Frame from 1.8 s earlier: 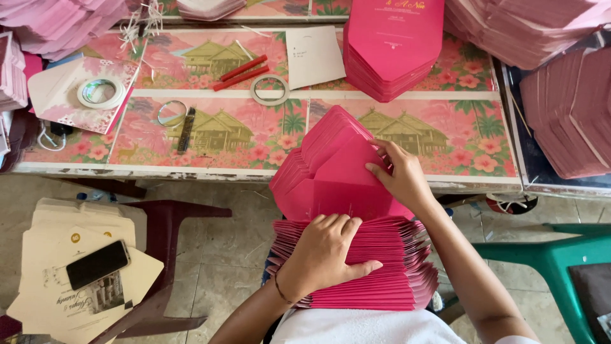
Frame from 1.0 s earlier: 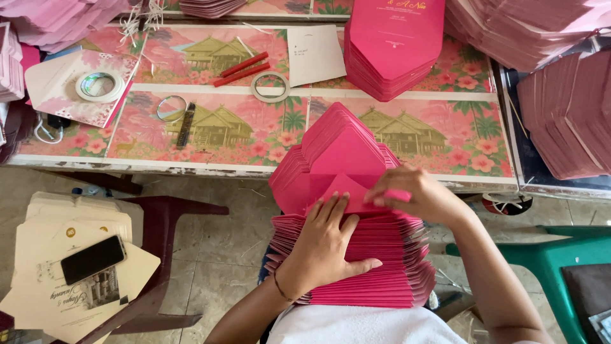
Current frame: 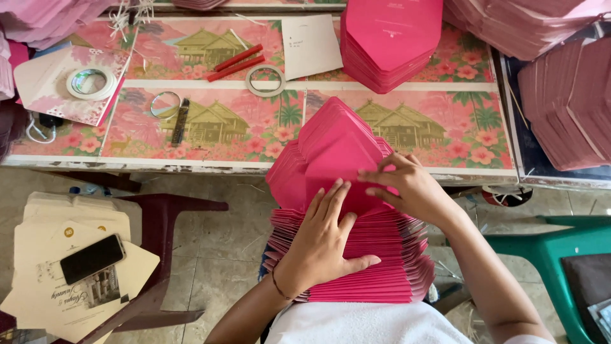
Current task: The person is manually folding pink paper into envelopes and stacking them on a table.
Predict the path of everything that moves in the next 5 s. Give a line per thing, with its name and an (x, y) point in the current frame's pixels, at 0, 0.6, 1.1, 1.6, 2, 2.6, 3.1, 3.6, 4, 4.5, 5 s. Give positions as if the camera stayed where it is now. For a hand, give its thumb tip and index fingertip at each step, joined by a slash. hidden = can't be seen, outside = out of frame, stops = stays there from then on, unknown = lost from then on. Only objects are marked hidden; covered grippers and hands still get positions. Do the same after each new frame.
left hand: (381, 261)/(355, 217) (382, 262)/(356, 220) (379, 263)/(351, 212) (380, 260)/(355, 215) (381, 261)/(351, 216) (379, 262)/(352, 215) (380, 262)/(356, 218) (380, 260)/(356, 203) (380, 260)/(357, 192) (382, 261)/(378, 203) (380, 261)/(358, 206)
right hand: (370, 193)/(359, 173) (365, 181)/(377, 192) (369, 155)/(373, 165) (370, 162)/(391, 178) (364, 173)/(371, 137) (372, 186)/(362, 183) (376, 192)/(363, 182) (365, 171)/(377, 182) (365, 150)/(371, 155) (365, 172)/(358, 146) (381, 182)/(368, 180)

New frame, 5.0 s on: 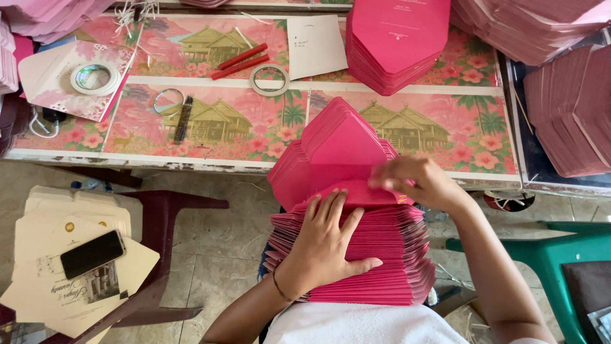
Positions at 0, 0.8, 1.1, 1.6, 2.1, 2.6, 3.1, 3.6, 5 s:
left hand: (381, 264)/(360, 209) (383, 265)/(350, 227) (382, 267)/(361, 216) (383, 267)/(356, 217) (383, 267)/(364, 212) (382, 267)/(365, 212) (389, 266)/(359, 219) (369, 248)/(359, 219) (365, 244)/(359, 209)
right hand: (383, 185)/(370, 183) (372, 183)/(365, 159) (380, 190)/(372, 186) (368, 154)/(395, 167) (362, 184)/(360, 173) (380, 205)/(372, 199) (379, 180)/(377, 173) (367, 180)/(356, 165) (372, 150)/(377, 149)

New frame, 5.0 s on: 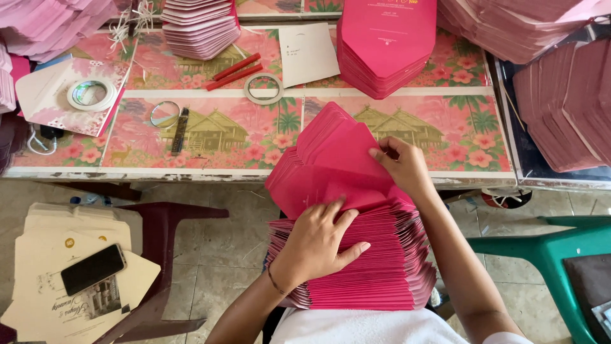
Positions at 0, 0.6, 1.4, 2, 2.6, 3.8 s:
left hand: (365, 246)/(357, 212) (367, 247)/(354, 214) (367, 247)/(356, 208) (369, 246)/(353, 211) (367, 247)/(354, 215) (366, 244)/(364, 196)
right hand: (369, 153)/(373, 151) (350, 189)/(346, 165) (352, 183)/(350, 170) (362, 168)/(368, 156) (356, 166)/(353, 151) (363, 160)/(363, 160)

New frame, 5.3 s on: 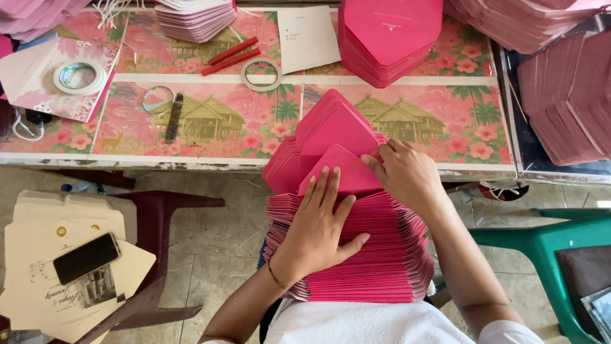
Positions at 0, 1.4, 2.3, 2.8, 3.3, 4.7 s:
right hand: (366, 161)/(380, 163) (353, 190)/(351, 183) (358, 154)/(355, 127) (356, 175)/(355, 155) (350, 193)/(348, 180) (361, 154)/(367, 166)

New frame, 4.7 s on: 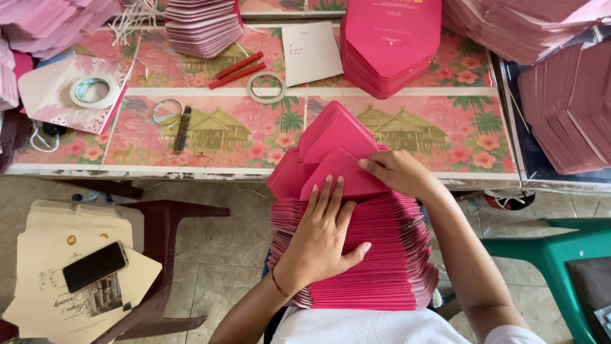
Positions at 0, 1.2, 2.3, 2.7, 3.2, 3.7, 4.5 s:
left hand: (369, 246)/(352, 203) (367, 247)/(352, 189) (368, 249)/(350, 202) (369, 248)/(356, 197) (367, 247)/(354, 197) (368, 245)/(351, 200) (367, 247)/(358, 191)
right hand: (363, 163)/(369, 175) (348, 177)/(348, 155) (343, 183)/(342, 162) (349, 172)/(351, 166) (357, 191)/(359, 185) (357, 217)/(354, 192) (350, 175)/(348, 150)

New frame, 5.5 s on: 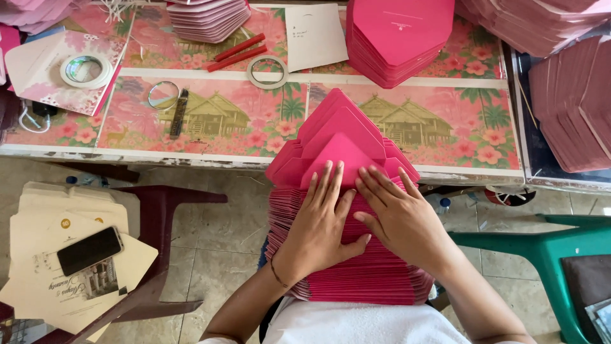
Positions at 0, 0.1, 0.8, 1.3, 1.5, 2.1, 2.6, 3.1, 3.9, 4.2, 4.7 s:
large stack of bright pink envelope sheets: (349, 218) (349, 218) (353, 219) (351, 220) (350, 220) (348, 222) (350, 224) (352, 240) (350, 223) (353, 217) (352, 204)
left hand: (365, 240)/(353, 191) (367, 243)/(355, 194) (371, 241)/(368, 188) (370, 241)/(354, 194) (366, 244)/(350, 194) (372, 239)/(347, 193) (373, 238)/(361, 180) (378, 263)/(351, 191) (373, 290)/(362, 199) (358, 239)/(357, 163) (360, 198)/(343, 152)
right hand: (355, 218)/(356, 184) (362, 194)/(360, 177) (357, 167)/(352, 145) (361, 166)/(361, 164) (352, 174)/(348, 150) (351, 175)/(345, 147) (350, 156)/(338, 131) (349, 198)/(353, 190) (352, 180)/(350, 160) (340, 231)/(354, 175) (367, 212)/(364, 143)

